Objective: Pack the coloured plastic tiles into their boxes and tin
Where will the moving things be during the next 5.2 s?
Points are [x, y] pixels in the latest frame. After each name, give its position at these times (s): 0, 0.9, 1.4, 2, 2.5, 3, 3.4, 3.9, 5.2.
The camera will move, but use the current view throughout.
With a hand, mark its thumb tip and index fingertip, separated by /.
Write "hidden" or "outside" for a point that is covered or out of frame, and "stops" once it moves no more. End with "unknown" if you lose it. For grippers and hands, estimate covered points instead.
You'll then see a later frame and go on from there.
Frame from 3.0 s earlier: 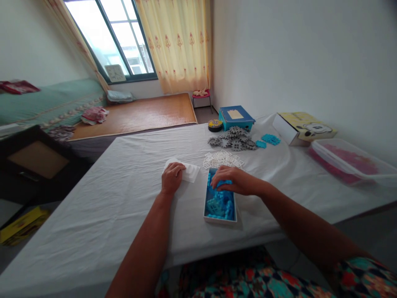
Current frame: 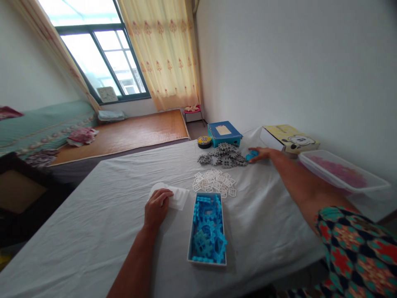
white moulded plastic lid: [172, 196] [172, 196] [173, 199] [175, 195] [169, 197] [195, 212] [209, 225] [200, 216] [165, 212]
handful of blue tiles: [252, 155] [263, 167] hidden hidden hidden hidden hidden hidden hidden
left hand: [167, 196]/[174, 196] [165, 197]/[173, 197] [163, 199]/[171, 196] [167, 206]/[165, 188] [170, 202]/[183, 196] [190, 232]/[209, 224] [211, 251]/[222, 249] [192, 232]/[214, 232] [156, 231]/[177, 221]
right hand: [250, 162]/[251, 150] [255, 170]/[258, 162] [204, 201]/[202, 191] [222, 218]/[217, 209] [228, 241]/[222, 234] [234, 204]/[228, 200] [237, 215]/[231, 211] [230, 220]/[225, 214] [199, 211]/[193, 212]

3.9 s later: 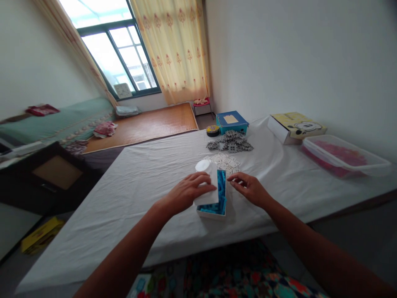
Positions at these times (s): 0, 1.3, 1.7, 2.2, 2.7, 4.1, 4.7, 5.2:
small white cardboard box: [214, 199] [214, 199] [214, 199] [214, 199] [214, 199] [214, 199] [236, 194] [291, 165]
white moulded plastic lid: [207, 182] [180, 179] [189, 181] [207, 188] [191, 180] [211, 191] [240, 187] [297, 156]
left hand: [201, 190]/[217, 190] [174, 188]/[189, 182] [183, 192]/[197, 187] [208, 202]/[217, 199] [185, 190]/[200, 186] [194, 181]/[198, 177] [236, 219]/[238, 200] [213, 188]/[216, 179]
right hand: [231, 184]/[227, 182] [206, 179]/[201, 180] [210, 169]/[206, 171] [230, 170]/[226, 170] [216, 194]/[217, 194] [228, 190]/[228, 186] [248, 211]/[252, 176] [296, 169]/[313, 148]

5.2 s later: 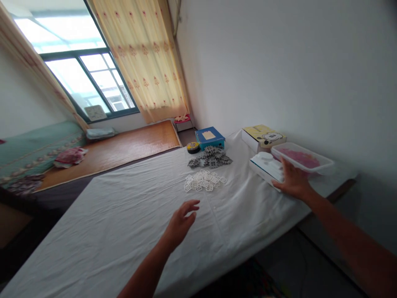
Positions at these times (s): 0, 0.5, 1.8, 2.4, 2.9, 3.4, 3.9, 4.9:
blue box lid with beige label: [209, 135] [209, 135] [163, 148] [153, 174] stops
teal cardboard box: [211, 144] [211, 144] [211, 144] [206, 141] [210, 134] [177, 173] [155, 228] [153, 226]
handful of grey tiles: hidden hidden hidden hidden hidden hidden [203, 161] [210, 156]
left hand: [196, 215]/[198, 203] [168, 196]/[172, 188] [171, 200]/[179, 193] [173, 200]/[181, 194] [171, 200]/[180, 195] [128, 199]/[132, 190] [120, 204]/[122, 200] [122, 205]/[126, 200]
right hand: [271, 179]/[280, 157] [227, 174]/[224, 159] [181, 151]/[183, 149] [215, 143]/[213, 140] [217, 139]/[218, 137] [191, 189]/[194, 188] [171, 220]/[168, 212] [208, 165]/[199, 157]

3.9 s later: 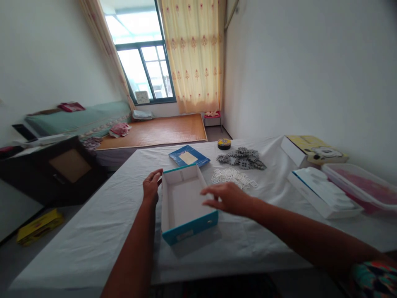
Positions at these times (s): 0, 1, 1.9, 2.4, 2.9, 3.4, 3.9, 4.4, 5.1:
handful of grey tiles: [246, 156] [242, 154] [242, 150] [185, 189] [182, 204] stops
handful of grey tiles: hidden hidden hidden [249, 161] [249, 161] [250, 159] [250, 160] [250, 160] [216, 158]
right hand: [205, 200]/[202, 193] [238, 164]/[229, 153] [243, 152]/[237, 143] [187, 195]/[174, 177] [244, 164]/[241, 148] [248, 164]/[242, 152] [247, 162]/[242, 153] [250, 160]/[244, 153] [212, 158]/[208, 146]

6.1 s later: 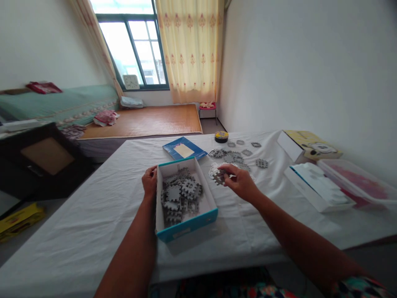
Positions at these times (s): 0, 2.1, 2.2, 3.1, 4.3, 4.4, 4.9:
small bunch of grey tiles: [218, 154] hidden [224, 140] hidden hidden hidden hidden

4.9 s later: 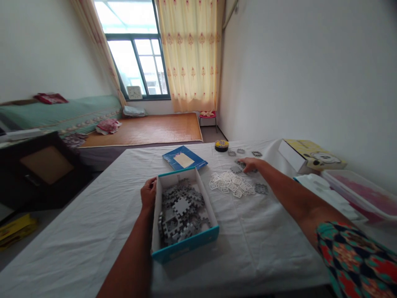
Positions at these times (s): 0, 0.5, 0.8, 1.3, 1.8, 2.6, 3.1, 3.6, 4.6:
small bunch of grey tiles: [243, 166] [250, 165] [257, 161] hidden hidden hidden hidden hidden hidden
few grey square tiles: hidden hidden [256, 173] [257, 169] [257, 165] [229, 157] hidden hidden hidden
few grey square frame tiles: hidden hidden hidden hidden [257, 154] [257, 154] [257, 154] [254, 153] [227, 150]
right hand: [246, 172]/[238, 162] [252, 172]/[247, 163] [253, 166]/[252, 161] [224, 169]/[223, 155] [256, 171]/[256, 163] [227, 167]/[224, 156] [230, 169]/[228, 165] [252, 155]/[253, 151] [227, 159]/[222, 152]

